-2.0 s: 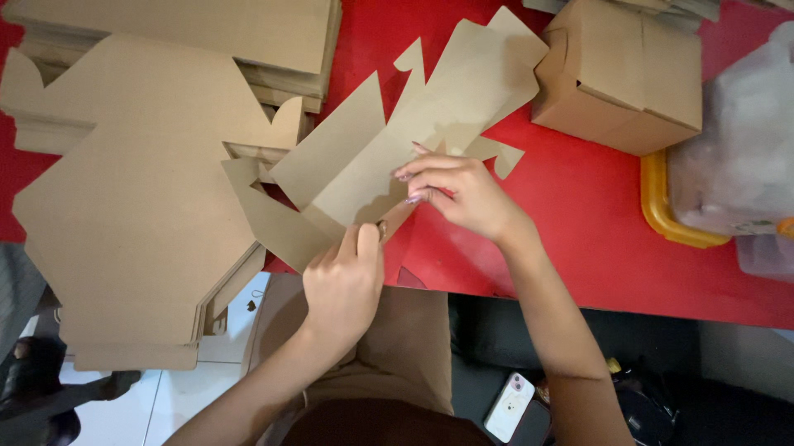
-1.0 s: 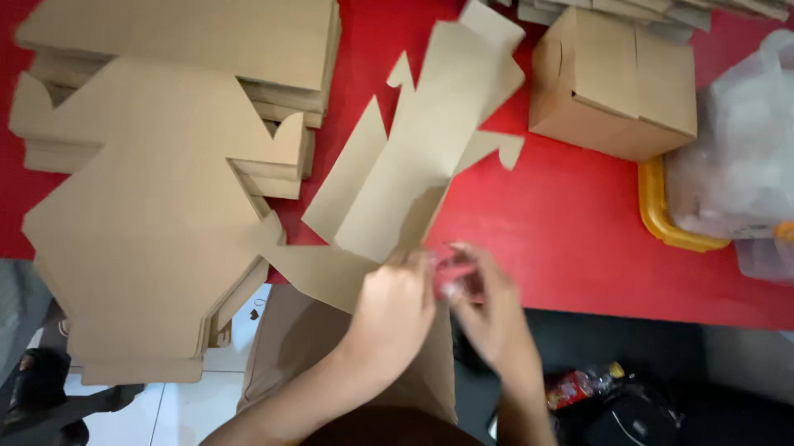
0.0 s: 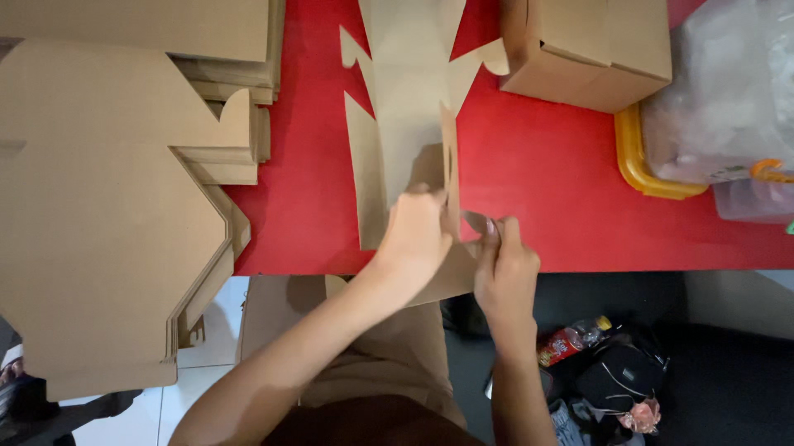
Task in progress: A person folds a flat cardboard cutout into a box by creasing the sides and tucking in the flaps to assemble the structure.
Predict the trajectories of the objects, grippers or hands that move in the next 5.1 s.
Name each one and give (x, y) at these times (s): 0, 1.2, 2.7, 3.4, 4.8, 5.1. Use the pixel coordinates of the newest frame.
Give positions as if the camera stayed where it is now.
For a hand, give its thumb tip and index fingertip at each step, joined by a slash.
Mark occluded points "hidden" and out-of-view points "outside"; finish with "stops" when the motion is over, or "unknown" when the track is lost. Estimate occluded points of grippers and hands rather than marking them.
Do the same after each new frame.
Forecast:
brown cardboard box cutout: (412, 149) (419, 162) (424, 157) (434, 145) (456, 151) (501, 141)
left hand: (445, 226)/(447, 217) (472, 254)/(478, 203) (499, 247)/(480, 193) (481, 246)/(485, 194) (281, 217)/(315, 181) (355, 262)/(385, 201)
right hand: (491, 227)/(491, 241) (506, 253)/(491, 265) (499, 234)/(484, 232) (504, 215)/(512, 187) (634, 186)/(633, 220) (655, 200)/(665, 209)

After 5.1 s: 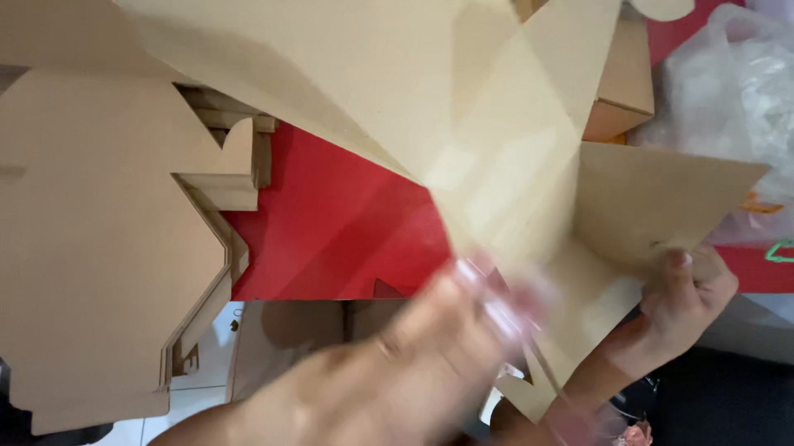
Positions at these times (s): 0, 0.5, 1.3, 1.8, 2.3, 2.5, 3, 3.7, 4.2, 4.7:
brown cardboard box cutout: (496, 173) (316, 238) (333, 257) (324, 263) (339, 264) (340, 266) (346, 270) (349, 264) (344, 238) (345, 229)
left hand: (362, 304)/(392, 248) (303, 332)/(275, 265) (394, 193)/(396, 191) (394, 201)/(401, 203) (410, 214)/(418, 212) (413, 211)/(419, 213) (420, 218)/(429, 218) (422, 210)/(430, 209) (424, 181)/(444, 175) (408, 306)/(403, 313)
right hand: (643, 235)/(652, 244) (464, 185)/(458, 196) (447, 189)/(447, 200) (449, 196)/(447, 206) (460, 206)/(467, 211) (461, 205)/(466, 213) (473, 199)/(459, 204) (466, 216)/(454, 188) (494, 199)/(481, 162) (498, 288)/(495, 269)

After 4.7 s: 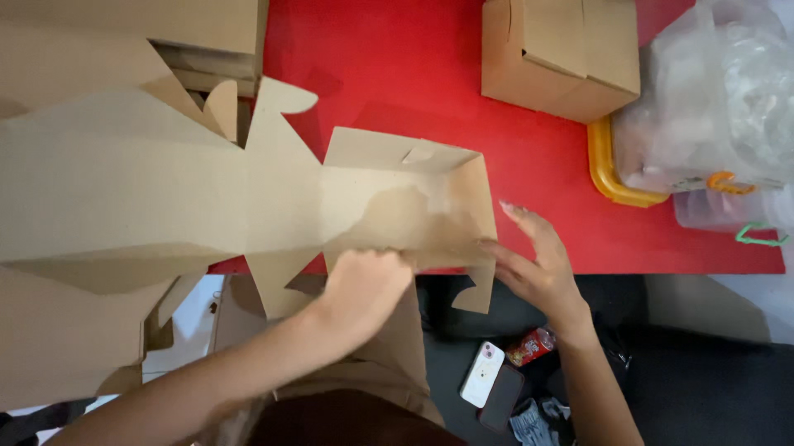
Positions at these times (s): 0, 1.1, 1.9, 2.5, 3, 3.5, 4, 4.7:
brown cardboard box cutout: (329, 204) (340, 199) (340, 198) (345, 190) (341, 185) (346, 183) (347, 182) (363, 182)
left hand: (393, 284)/(389, 290) (410, 233)/(388, 255) (402, 238)/(397, 250) (406, 228)/(405, 239) (406, 222)/(410, 235) (408, 232)/(409, 240) (408, 226)/(411, 237) (341, 207)/(366, 195)
right hand: (484, 264)/(481, 246) (477, 240)/(476, 245) (463, 240)/(461, 238) (446, 244)/(449, 244) (456, 229)/(457, 233) (459, 230)/(462, 228) (449, 236)/(453, 240) (421, 245)/(439, 222)

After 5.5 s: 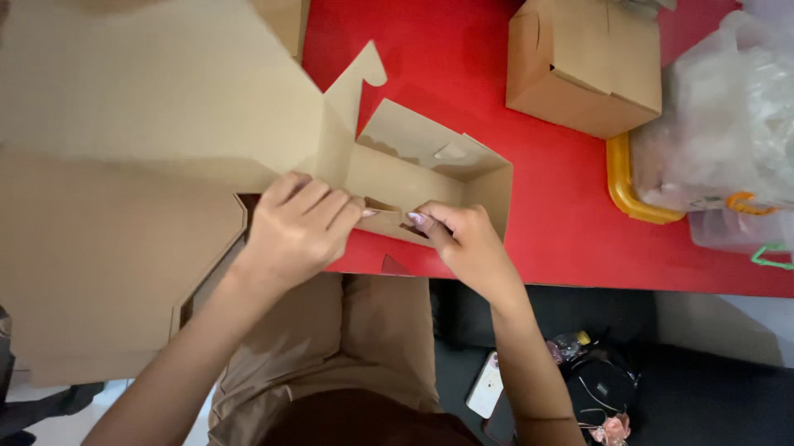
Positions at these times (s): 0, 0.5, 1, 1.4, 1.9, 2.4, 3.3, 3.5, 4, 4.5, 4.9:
brown cardboard box cutout: (366, 167) (367, 160) (369, 158) (403, 161) (413, 163) (426, 162) (420, 156) (419, 160) (425, 161) (427, 166) (409, 158)
left hand: (354, 199)/(350, 213) (396, 218)/(388, 228) (404, 251)/(379, 240) (407, 148)/(372, 114) (403, 269)/(389, 263) (380, 248)/(390, 249) (381, 248)/(390, 244) (389, 247)/(395, 241) (394, 255)/(397, 251) (397, 242)/(404, 234) (358, 250)/(374, 236)
right hand: (419, 217)/(410, 232) (415, 203)/(405, 212) (470, 162)/(455, 137) (487, 160)/(465, 147) (453, 219)/(453, 219) (444, 217)/(446, 217) (444, 218)/(448, 217) (441, 221)/(445, 222) (443, 222)/(445, 228) (425, 225)/(427, 230) (434, 242)/(441, 216)

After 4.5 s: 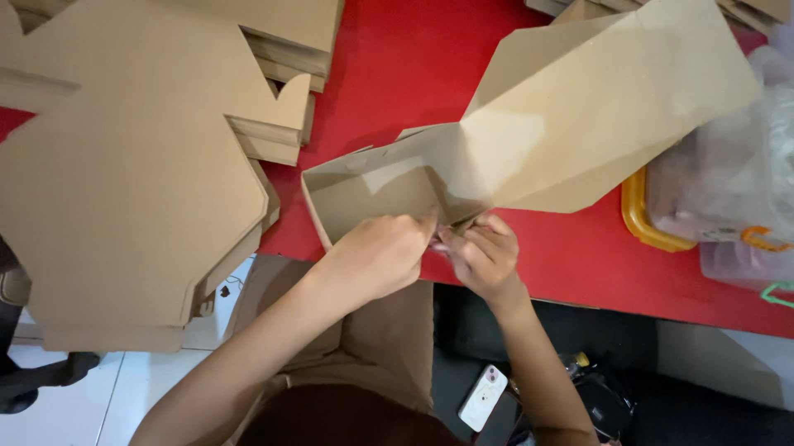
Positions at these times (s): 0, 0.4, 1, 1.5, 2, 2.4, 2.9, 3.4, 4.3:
brown cardboard box cutout: (447, 173) (430, 164) (433, 158) (439, 162) (460, 151) (454, 179) (436, 160) (425, 182) (433, 230)
left hand: (411, 245)/(418, 238) (371, 249)/(388, 237) (388, 244)/(392, 252) (386, 252)/(392, 257) (379, 226)/(388, 188) (379, 301)/(336, 152) (400, 225)/(368, 92) (400, 196)/(380, 79) (377, 289)/(380, 226)
right hand: (439, 231)/(441, 236) (446, 248)/(455, 224) (418, 257)/(420, 227) (379, 164)/(380, 114) (620, 301)/(605, 294) (529, 253)/(579, 204) (479, 225)/(489, 122) (472, 208)/(478, 88) (440, 288)/(438, 275)

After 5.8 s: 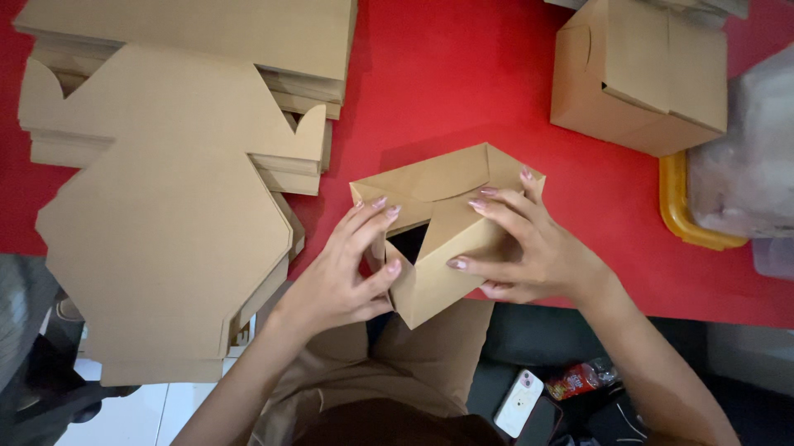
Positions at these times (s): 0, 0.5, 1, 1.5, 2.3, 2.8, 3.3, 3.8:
brown cardboard box cutout: (444, 229) (436, 223) (425, 212) (422, 214) (423, 220) (420, 222) (419, 223) (428, 223)
left hand: (402, 291)/(418, 269) (397, 279)/(404, 230) (384, 230)/(359, 158) (376, 199)/(376, 174) (350, 214)/(370, 185) (335, 216)/(357, 200) (388, 226)/(367, 169) (382, 223)/(364, 175)
right hand: (472, 277)/(453, 270) (470, 273)/(444, 250) (470, 247)/(421, 203) (456, 262)/(410, 202) (463, 261)/(419, 204) (462, 262)/(413, 205) (457, 276)/(403, 213) (449, 232)/(417, 167)

